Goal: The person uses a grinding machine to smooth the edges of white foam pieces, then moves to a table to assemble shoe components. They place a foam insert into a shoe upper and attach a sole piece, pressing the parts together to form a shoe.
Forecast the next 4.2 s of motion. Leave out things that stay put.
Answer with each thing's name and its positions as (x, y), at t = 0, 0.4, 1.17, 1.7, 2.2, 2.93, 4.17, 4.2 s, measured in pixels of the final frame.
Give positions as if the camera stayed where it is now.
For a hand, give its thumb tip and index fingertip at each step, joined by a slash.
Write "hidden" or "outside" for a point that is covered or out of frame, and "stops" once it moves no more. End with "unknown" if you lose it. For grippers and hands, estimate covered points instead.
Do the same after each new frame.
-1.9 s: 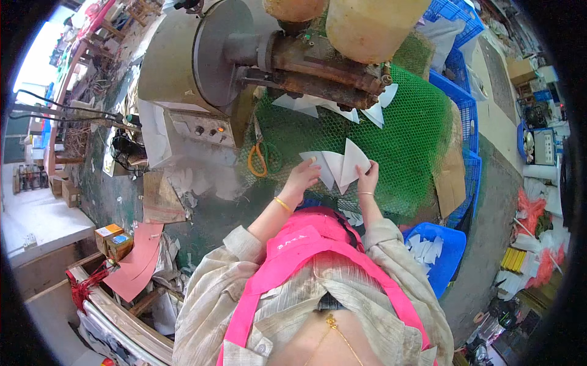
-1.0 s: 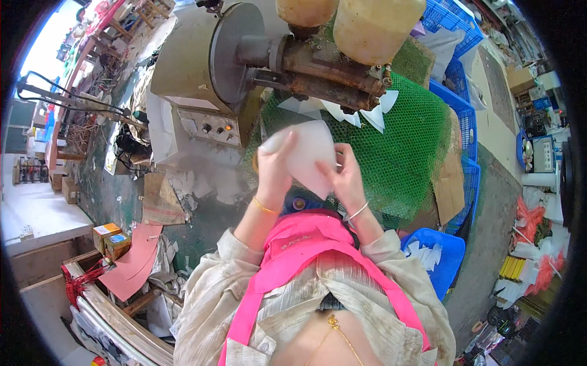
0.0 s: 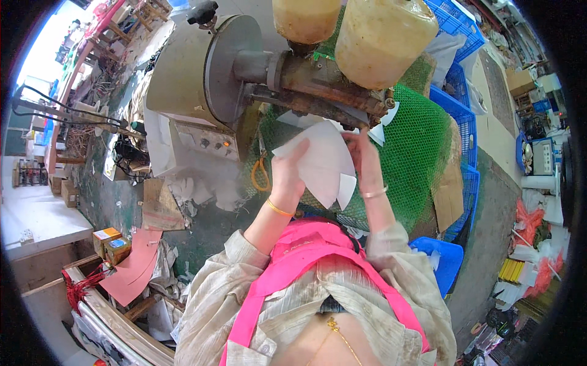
right hand: (355, 132)/(346, 145) (353, 138)/(349, 157) (347, 142)/(344, 157) (337, 157)/(335, 164) (338, 148)/(335, 150) (353, 132)/(345, 144) (341, 149)/(335, 156) (337, 158)/(332, 165)

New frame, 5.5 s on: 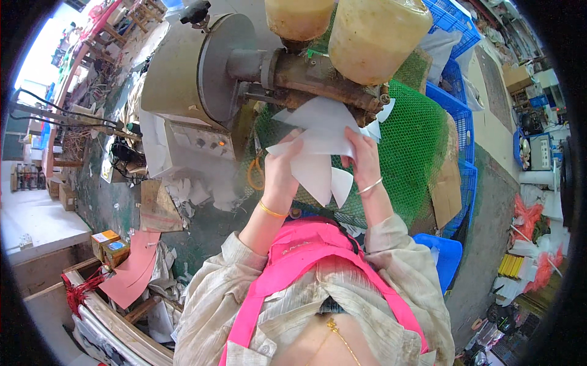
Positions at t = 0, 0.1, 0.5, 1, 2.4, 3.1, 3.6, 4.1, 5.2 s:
stack of white triangular foam pieces: (310, 167) (310, 163) (309, 160) (312, 162) (322, 147) (320, 152) (316, 143) (323, 142) (312, 148)
left hand: (300, 141)/(299, 130) (300, 141)/(298, 130) (293, 138)/(294, 127) (298, 139)/(300, 128) (304, 139)/(303, 126) (296, 133)/(294, 127) (294, 131)/(292, 127) (301, 139)/(299, 132) (292, 144)/(289, 140)
right hand: (350, 128)/(342, 139) (352, 121)/(342, 134) (348, 134)/(343, 147) (353, 134)/(349, 149) (349, 134)/(343, 145) (349, 134)/(337, 143) (345, 126)/(335, 140) (354, 123)/(342, 135) (330, 158)/(329, 167)

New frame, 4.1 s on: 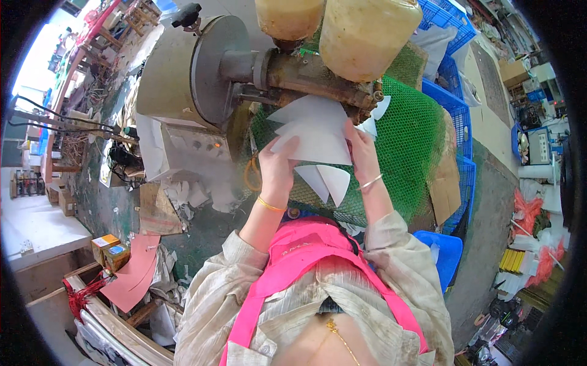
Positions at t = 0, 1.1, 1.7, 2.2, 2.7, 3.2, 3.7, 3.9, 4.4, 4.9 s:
stack of white triangular foam pieces: (317, 141) (306, 147) (310, 140) (308, 140) (306, 145) (301, 146) (287, 162) (301, 159) (295, 146) (319, 118)
left hand: (295, 138)/(294, 131) (286, 144)/(284, 139) (291, 137)/(290, 134) (288, 139)/(289, 138) (289, 142)/(289, 141) (299, 149)/(296, 139) (277, 155)/(279, 151) (294, 153)/(295, 149) (282, 142)/(287, 138) (301, 139)/(308, 145)
right hand: (348, 121)/(337, 134) (325, 157)/(324, 166) (340, 127)/(337, 140) (335, 145)/(332, 154) (327, 145)/(326, 146) (312, 166)/(312, 168) (358, 137)/(353, 138) (342, 145)/(338, 150) (350, 120)/(335, 134) (347, 125)/(342, 139)

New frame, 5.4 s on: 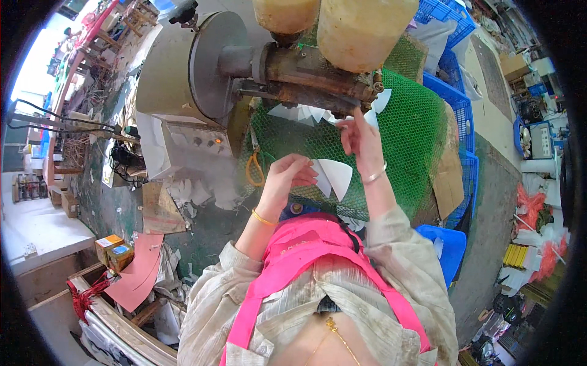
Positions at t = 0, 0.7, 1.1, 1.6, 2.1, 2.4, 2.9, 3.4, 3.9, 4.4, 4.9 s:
stack of white triangular foam pieces: (338, 176) (340, 175) (336, 182) (314, 180) (307, 163) (302, 153) (290, 158) (305, 155) (301, 151) (315, 135) (318, 131)
left hand: (302, 159)/(309, 164) (322, 182)/(328, 180) (329, 178)/(321, 146) (294, 156)/(293, 145) (294, 146)/(291, 135) (287, 137)/(283, 132) (266, 142)/(269, 139) (285, 143)/(291, 138) (283, 138)/(284, 128) (295, 134)/(292, 122) (297, 129)/(295, 122)
right hand: (358, 110)/(340, 127) (347, 181)/(348, 173) (331, 180)/(330, 178) (332, 159)/(338, 166) (330, 148)/(337, 154) (325, 144)/(324, 150) (349, 125)/(342, 135) (331, 147)/(329, 158) (326, 143)/(323, 149) (345, 115)/(335, 122) (346, 113)/(340, 126)

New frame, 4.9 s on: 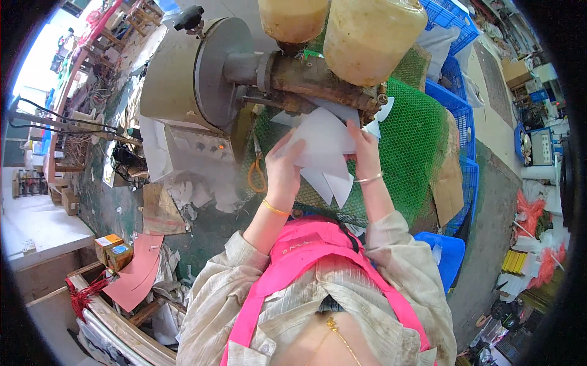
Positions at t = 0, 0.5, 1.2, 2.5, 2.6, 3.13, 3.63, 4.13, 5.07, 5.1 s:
stack of white triangular foam pieces: (341, 188) (341, 188) (341, 188) (336, 186) (339, 185) (328, 174) (309, 161) (316, 145) hidden hidden
left hand: (300, 139)/(297, 131) (294, 137)/(293, 133) (294, 142)/(296, 134) (309, 184)/(298, 172) (310, 185)/(299, 173) (306, 164)/(301, 147) (290, 151)/(284, 141) (297, 139)/(290, 129) (278, 149)/(276, 138) (278, 153)/(278, 143)
right hand: (349, 123)/(342, 136) (351, 129)/(344, 142) (342, 153)/(337, 169) (341, 187)/(347, 171) (342, 186)/(348, 175) (335, 175)/(333, 175) (336, 159)/(329, 160) (343, 134)/(340, 149) (333, 161)/(344, 154) (329, 173)/(348, 160)

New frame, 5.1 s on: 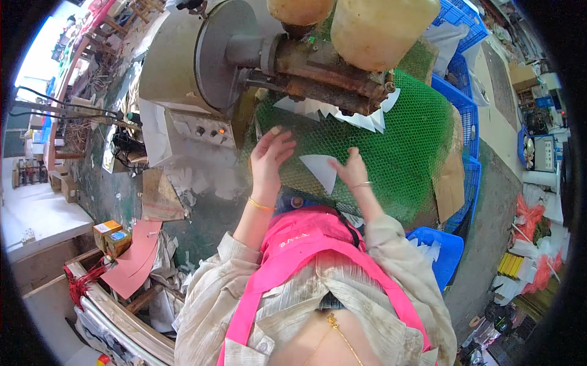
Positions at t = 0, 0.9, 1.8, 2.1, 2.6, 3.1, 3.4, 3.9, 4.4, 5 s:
white triangular foam piece: (321, 169) (323, 119) hidden hidden hidden hidden hidden hidden hidden hidden
orange-handled scissors: (256, 153) (256, 153) (256, 153) (259, 156) (414, 164) (345, 60) (317, 70) (397, 97) (359, 58) (389, 105)
loose pile of white foam pieces: (352, 116) (352, 116) (352, 116) (352, 116) (352, 116) (352, 116) (357, 82) (394, 73) (425, 77) (405, 102)
left hand: (279, 139)/(278, 129) (312, 114)/(318, 119) (224, 136)/(228, 147) (218, 146)/(226, 158) (262, 109)/(258, 97) (242, 111)/(237, 103) (233, 130)/(226, 124) (232, 123)/(226, 118) (246, 100)/(241, 95) (243, 103)/(238, 98)
right hand: (330, 161)/(350, 148) (350, 131)/(344, 147) (266, 165)/(274, 148) (265, 168)/(275, 146) (413, 184)/(415, 158) (345, 62)/(329, 57) (318, 65)/(304, 69) (396, 96)/(388, 98) (359, 56)/(347, 55) (397, 110)/(378, 105)

